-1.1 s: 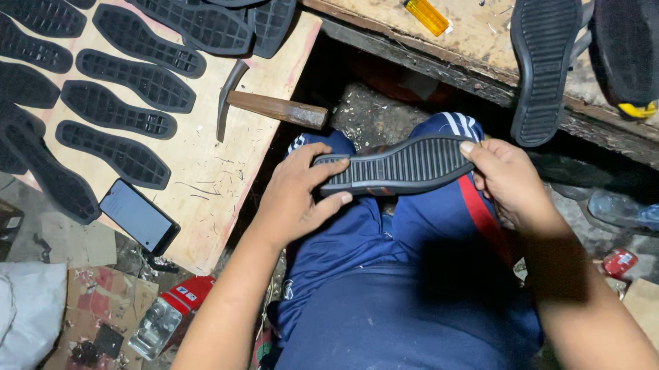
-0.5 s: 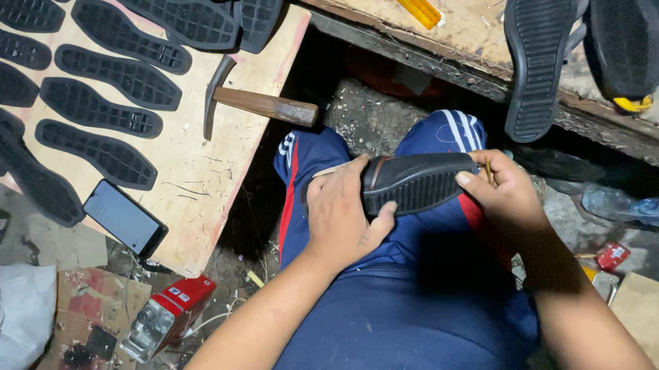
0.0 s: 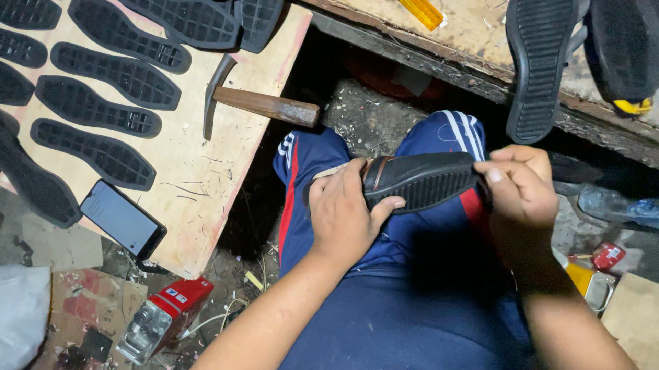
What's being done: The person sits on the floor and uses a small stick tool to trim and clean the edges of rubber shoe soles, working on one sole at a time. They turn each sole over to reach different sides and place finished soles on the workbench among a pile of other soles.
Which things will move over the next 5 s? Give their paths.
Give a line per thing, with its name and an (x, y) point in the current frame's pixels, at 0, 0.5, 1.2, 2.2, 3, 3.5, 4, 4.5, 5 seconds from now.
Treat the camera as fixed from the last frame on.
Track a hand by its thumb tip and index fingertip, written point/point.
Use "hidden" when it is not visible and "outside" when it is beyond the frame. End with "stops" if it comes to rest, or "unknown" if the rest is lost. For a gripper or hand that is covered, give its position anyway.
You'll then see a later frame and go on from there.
small thin stick tool: (453, 185) (407, 200) (406, 190) (491, 192) (488, 174) (496, 187) (439, 195) (406, 199) (427, 187)
left hand: (403, 202)/(363, 158) (396, 206)/(363, 162) (399, 203)/(364, 160) (420, 197)/(405, 159) (412, 165)/(417, 152) (423, 192)/(402, 162) (430, 208)/(407, 165) (409, 207)/(405, 164) (426, 206)/(403, 163)
right hand: (484, 175)/(480, 168) (410, 207)/(406, 197) (416, 206)/(416, 198) (449, 199)/(468, 155) (455, 193)/(453, 149) (464, 210)/(460, 161) (465, 217)/(457, 202) (420, 216)/(414, 204) (443, 205)/(440, 195)

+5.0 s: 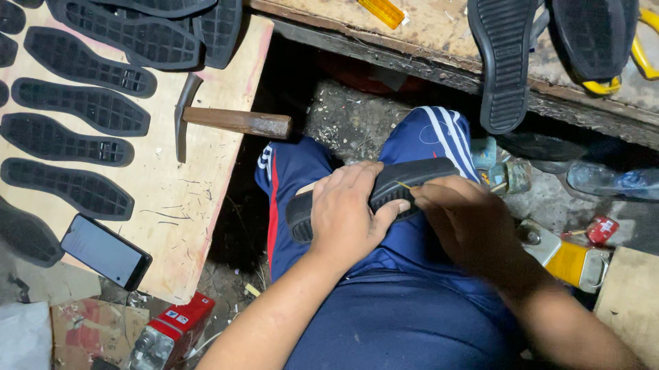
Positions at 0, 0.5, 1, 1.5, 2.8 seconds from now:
black shoe with ribbed rubber sole: (372, 195) (377, 199) (376, 205) (377, 207) (361, 221)
small thin stick tool: (407, 187) (490, 179) (477, 190) (429, 199) (421, 219)
left hand: (407, 206)/(380, 165) (406, 211)/(378, 170) (436, 218)/(413, 180) (435, 209)/(413, 179) (407, 226)/(379, 192)
right hand: (424, 204)/(420, 194) (477, 185)/(476, 162) (449, 204)/(453, 173) (451, 216)/(448, 203) (446, 253)/(443, 234)

